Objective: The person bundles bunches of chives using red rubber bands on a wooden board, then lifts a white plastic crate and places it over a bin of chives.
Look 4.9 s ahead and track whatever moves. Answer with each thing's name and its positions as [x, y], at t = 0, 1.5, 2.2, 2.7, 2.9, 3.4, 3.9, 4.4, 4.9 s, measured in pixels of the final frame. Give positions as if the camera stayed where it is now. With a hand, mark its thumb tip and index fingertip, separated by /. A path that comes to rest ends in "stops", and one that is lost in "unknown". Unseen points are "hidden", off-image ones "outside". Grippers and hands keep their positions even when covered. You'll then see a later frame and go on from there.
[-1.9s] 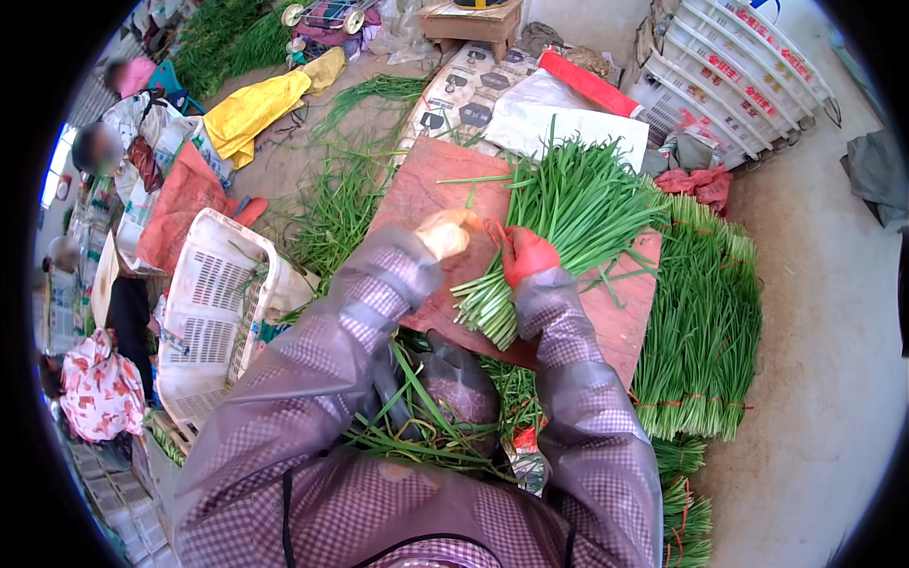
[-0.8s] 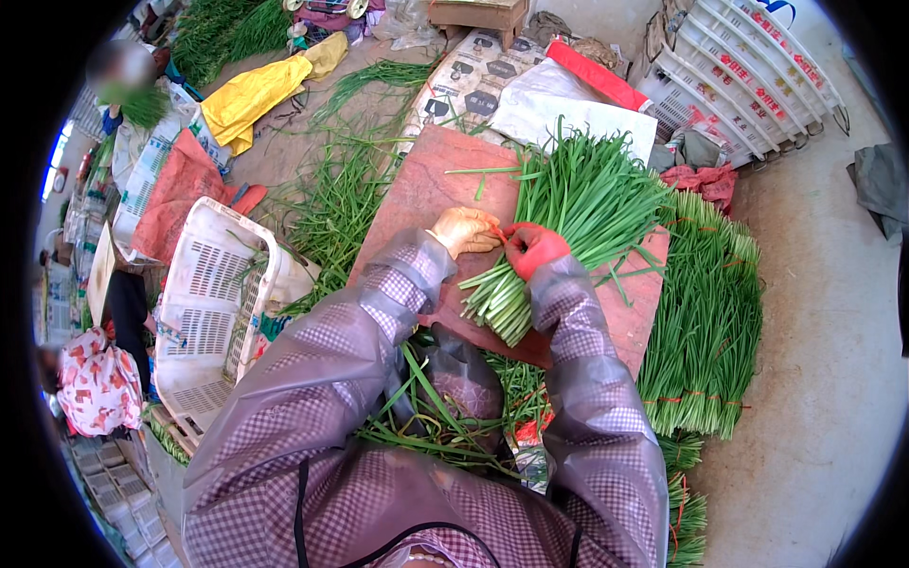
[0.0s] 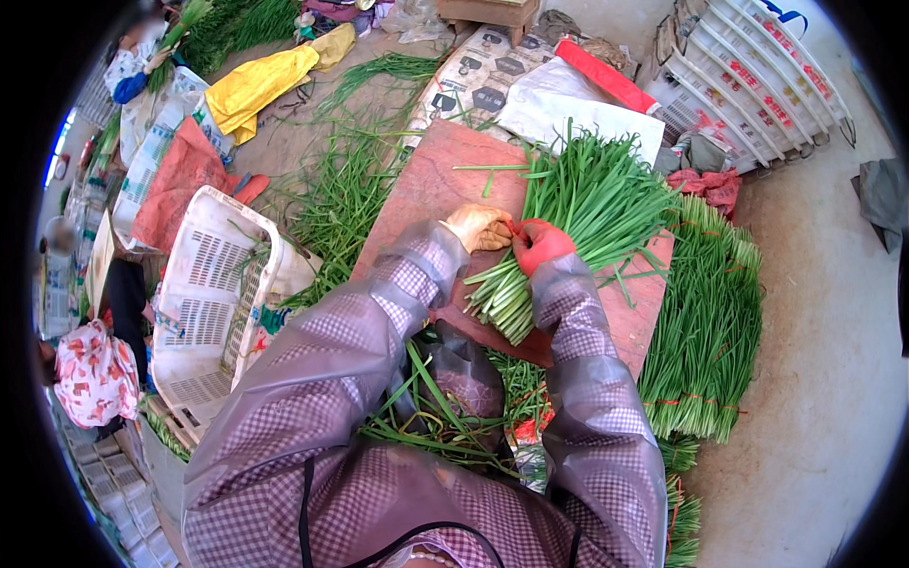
red tie band: [514, 230] [543, 252] [523, 251] [513, 247] [513, 243] stops
left hand: [501, 210]/[509, 220] [497, 280]/[532, 211] [498, 270]/[503, 209] [381, 167]/[399, 156] [415, 190]/[429, 183] [464, 274]/[457, 262] [460, 262]/[454, 252] [452, 258]/[468, 254] [461, 260]/[473, 254]
right hand: [518, 239]/[520, 238] [554, 212]/[539, 218] [552, 206]/[542, 208] [541, 185]/[530, 187] [540, 182]/[530, 183] [543, 181]/[533, 180] [540, 181]/[530, 180] [542, 179]/[531, 177] [536, 175]/[523, 175]

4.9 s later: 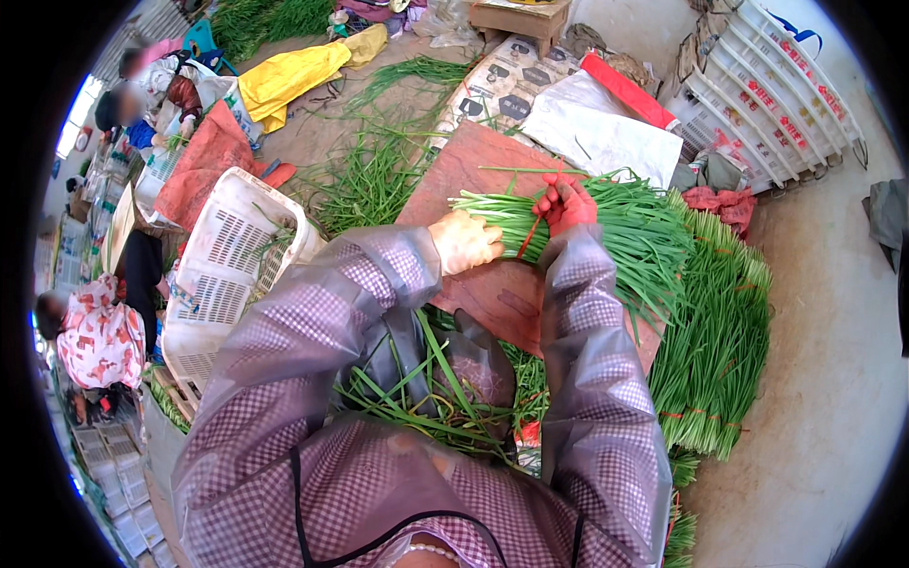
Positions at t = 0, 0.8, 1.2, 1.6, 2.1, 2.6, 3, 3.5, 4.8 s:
bunch of green chives: [589, 230] [587, 235] [585, 234] [585, 234] [586, 229] [589, 232] [587, 235] [586, 232] [590, 266]
red tie band: [530, 236] [531, 233] [528, 234] [529, 237] [530, 235] [531, 237] [533, 237] [533, 240] [496, 239]
left hand: [481, 254]/[493, 250] [481, 248]/[491, 243] [475, 252]/[487, 246] [421, 232]/[421, 228] [469, 253]/[487, 247] [469, 251]/[470, 244] [452, 238]/[454, 234] [457, 246]/[454, 248] [481, 260]/[507, 206]
right hand: [557, 178]/[545, 178] [555, 174]/[544, 173] [557, 178]/[544, 176] [560, 181]/[547, 178] [558, 179]/[546, 177] [562, 182]/[550, 179] [564, 183]/[553, 180] [565, 188]/[555, 185] [536, 179]/[523, 185]

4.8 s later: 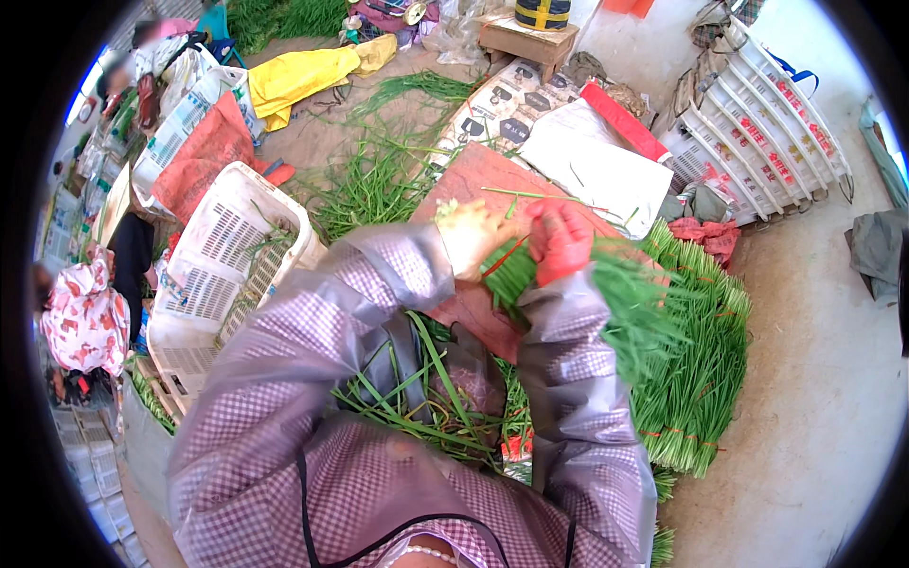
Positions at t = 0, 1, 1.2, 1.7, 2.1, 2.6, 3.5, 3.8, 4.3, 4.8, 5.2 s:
bunch of green chives: [585, 288] [560, 305] [550, 298] [558, 298] [551, 292] [594, 255] [314, 433] [309, 419] [309, 473] [291, 404] [388, 368]
red tie band: [503, 258] [482, 283] [469, 280] [479, 279] [487, 278] [567, 209] hidden hidden hidden [363, 189] [412, 115]
left hand: [481, 277]/[509, 228] [477, 286]/[502, 238] [481, 271]/[506, 233] [463, 286]/[501, 241] [446, 287]/[467, 226] [436, 267]/[435, 179] [396, 423]/[381, 318] [384, 415]/[380, 314] [389, 460]/[398, 335] [215, 316]/[319, 259] [356, 363]/[416, 280]
right hand: [544, 206]/[531, 210] [443, 349]/[446, 343] [465, 329]/[465, 327] [450, 324]/[451, 307] [506, 312]/[513, 244] [555, 263]/[616, 202] [229, 445]/[212, 433] unknown

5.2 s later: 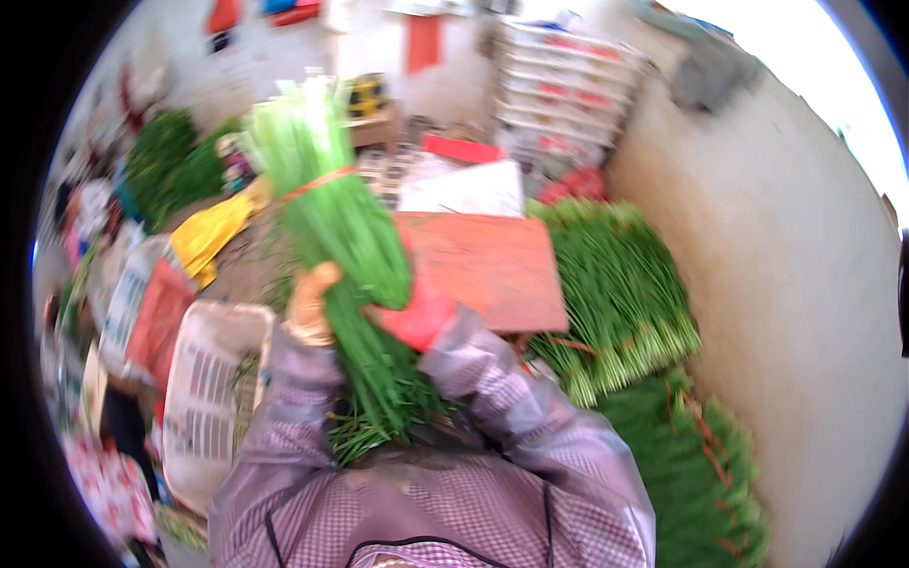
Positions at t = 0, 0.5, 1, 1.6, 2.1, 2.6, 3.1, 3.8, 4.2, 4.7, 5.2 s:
bunch of green chives: [348, 256] [441, 231] [528, 224] [698, 225] [602, 248] [593, 264] [593, 264] hidden hidden hidden hidden
red tie band: [320, 183] [386, 189] [489, 201] [705, 180] [604, 224] [604, 224] hidden hidden hidden hidden hidden
empty white plastic crate: [220, 398] [220, 398] [220, 398] [220, 398] [220, 398] [220, 398] [220, 398] [220, 398] [247, 413] [247, 422] [252, 421]
left hand: [333, 266]/[350, 236] [429, 262]/[417, 203] [541, 260]/[513, 201] [492, 323]/[487, 277] [488, 336]/[484, 286] [501, 281]/[507, 281] [530, 376]/[544, 354] [211, 439]/[193, 432] [255, 535]/[251, 542] [227, 519]/[227, 525] [223, 522]/[224, 524]
right hand: [368, 311]/[400, 235] [491, 313]/[545, 227] [471, 313]/[500, 265] [685, 277]/[708, 260] [585, 295]/[601, 279] [539, 438]/[546, 429] [523, 410]/[523, 408] [444, 341]/[441, 352] [306, 329]/[298, 310] [270, 317]/[271, 296] [260, 305]/[271, 295]

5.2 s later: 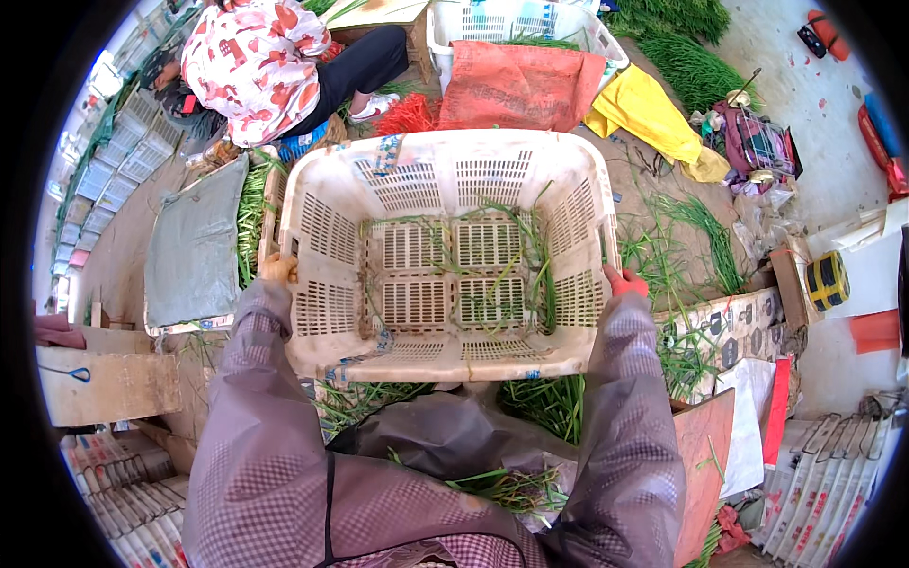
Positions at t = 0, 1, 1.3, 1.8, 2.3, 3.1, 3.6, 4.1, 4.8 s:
empty white plastic crate: [447, 258] outside outside [620, 128] [646, 210] [651, 219] [636, 195] [637, 195] [647, 222]
left hand: [296, 254]/[295, 254] [69, 279]/[88, 276] [112, 222]/[128, 226] [317, 200]/[338, 199] [464, 238]/[463, 258] [519, 201]/[517, 219] [559, 171]/[553, 181] [595, 182]/[592, 187] [555, 220]/[559, 212]
right hand: [606, 262]/[620, 266] [850, 297]/[846, 267] [869, 292]/[881, 279] [863, 316]/[852, 298] [826, 305]/[820, 296] [722, 293]/[733, 279] [589, 374]/[605, 345] [623, 320]/[641, 291] [610, 282]/[606, 275]

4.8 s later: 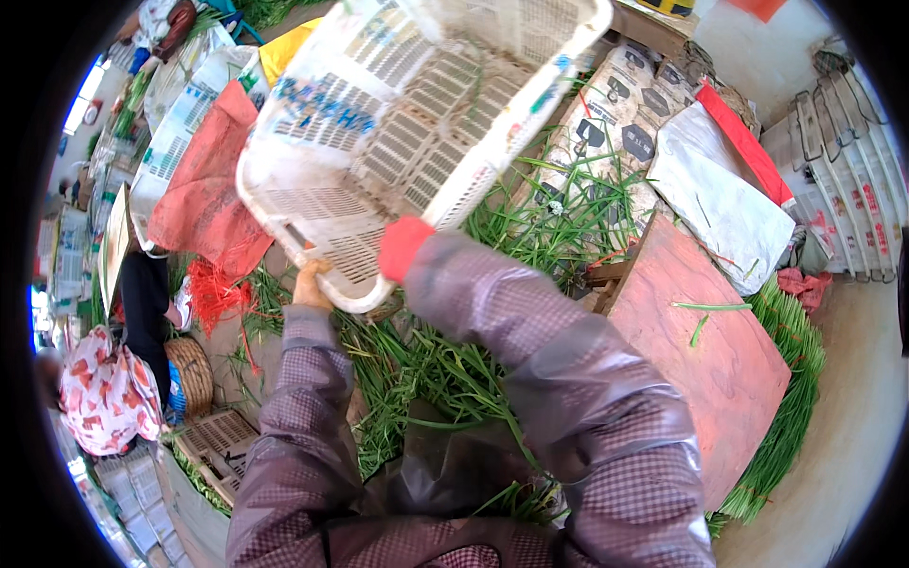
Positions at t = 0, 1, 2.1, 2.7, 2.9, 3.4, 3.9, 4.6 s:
empty white plastic crate: [419, 135] [472, 86] [490, 67] stops
crate of chives with grey cover: [203, 476] [203, 476] [203, 476] [203, 476] [203, 476] outside outside [206, 537]
left hand: [320, 262]/[324, 244] [424, 151]/[432, 149] [375, 429]/[352, 421] [367, 498]/[359, 492] [368, 496]/[357, 486] [264, 505]/[254, 500] stops
right hand: [403, 264]/[399, 257] [497, 161]/[484, 128] [524, 362]/[517, 335] [646, 459]/[632, 458] [638, 450]/[625, 452] [659, 433]/[641, 425] [343, 473]/[345, 460] [265, 467]/[269, 469]

